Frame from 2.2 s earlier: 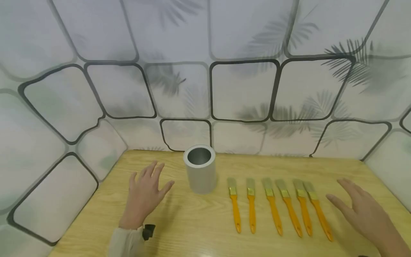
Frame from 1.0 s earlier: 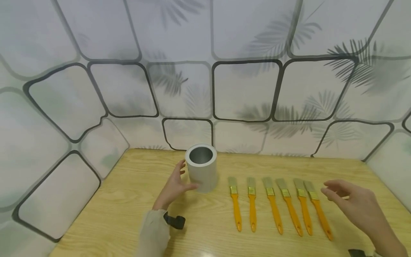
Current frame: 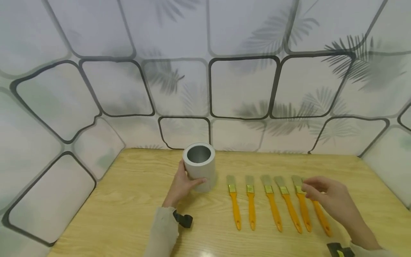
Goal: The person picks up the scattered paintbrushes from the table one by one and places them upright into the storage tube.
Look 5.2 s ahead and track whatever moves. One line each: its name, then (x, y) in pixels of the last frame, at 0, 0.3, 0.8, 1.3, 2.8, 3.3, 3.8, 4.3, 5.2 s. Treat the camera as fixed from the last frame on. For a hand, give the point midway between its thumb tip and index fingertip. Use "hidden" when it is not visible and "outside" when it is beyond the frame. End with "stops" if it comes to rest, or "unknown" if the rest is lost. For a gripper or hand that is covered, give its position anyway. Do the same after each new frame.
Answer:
orange-handled paintbrush: (234, 201) (234, 201) (234, 201) (234, 201) (235, 202) (239, 209) (242, 205) (241, 188) (245, 161)
left hand: (198, 167) (197, 168) (197, 169) (191, 173) (192, 173) (192, 181) (193, 185) (192, 178) (192, 177)
right hand: (300, 184) (286, 183) (263, 182) (241, 189) (231, 195) (238, 201) (239, 194) (244, 177) (249, 157)

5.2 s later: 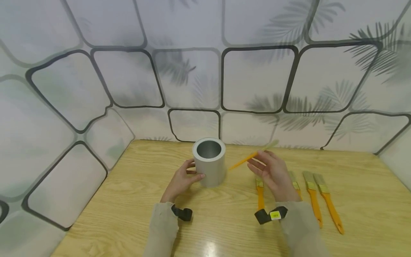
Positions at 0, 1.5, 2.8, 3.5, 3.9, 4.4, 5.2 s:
orange-handled paintbrush: (253, 155) (219, 148) (202, 160) stops
orange-handled paintbrush: (260, 196) (260, 196) (260, 196) (260, 196) (260, 196) (271, 217) (255, 195)
left hand: (201, 166) (201, 167) (201, 166) (200, 168) (200, 177) (200, 177) (200, 166)
right hand: (258, 151) (221, 144) (248, 156) (263, 174) (269, 185) (264, 192) (258, 181)

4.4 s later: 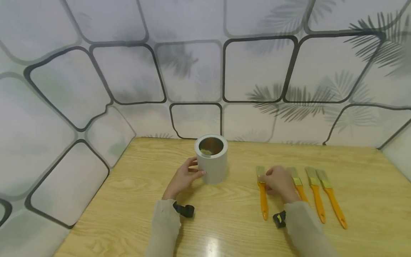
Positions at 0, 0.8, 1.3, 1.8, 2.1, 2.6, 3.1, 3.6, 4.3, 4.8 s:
orange-handled paintbrush: (263, 192) (252, 176) (254, 172) (252, 172) (252, 168) (249, 159) (247, 149) (244, 139) (241, 130) (232, 128)
left hand: (202, 164) (202, 153) unknown
right hand: (262, 179) (257, 168) (258, 165) (258, 164) (258, 159) (255, 151) (253, 141) (251, 136) (249, 128) (238, 127)

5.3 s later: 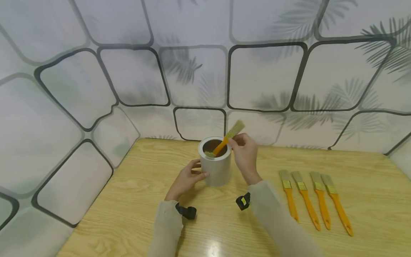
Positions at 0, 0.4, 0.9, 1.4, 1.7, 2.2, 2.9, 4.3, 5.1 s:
orange-handled paintbrush: (290, 196) (290, 196) (290, 196) (290, 196) (290, 196) (290, 196) (281, 196) (279, 187) (273, 174)
right hand: (230, 140) (227, 142) (247, 146) (273, 161) (283, 169) (291, 177) (279, 183) (276, 176) (270, 164)

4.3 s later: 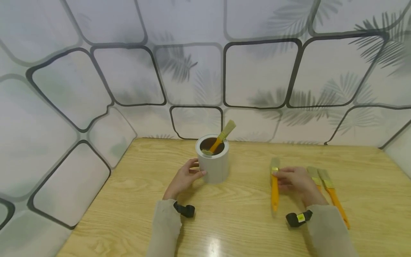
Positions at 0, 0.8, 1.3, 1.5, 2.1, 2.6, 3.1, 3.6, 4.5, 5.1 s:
orange-handled paintbrush: (275, 183) (267, 170) (264, 163) (264, 161) (263, 154) (261, 149) (259, 143) (252, 140) (242, 139) (226, 143)
right hand: (274, 173) (267, 161) (267, 153) (267, 152) (267, 146) (266, 143) (264, 139) (259, 139) (247, 137) (230, 141)

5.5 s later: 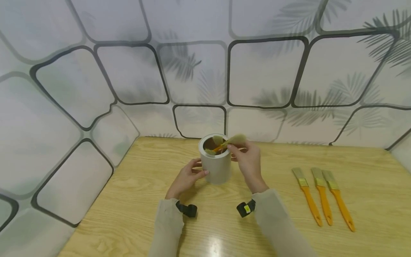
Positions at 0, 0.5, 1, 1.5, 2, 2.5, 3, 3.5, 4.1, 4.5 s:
right hand: (229, 145) (237, 149) (254, 153) (265, 158) (273, 161) (283, 162) (293, 166) (300, 170) (304, 176) (305, 178)

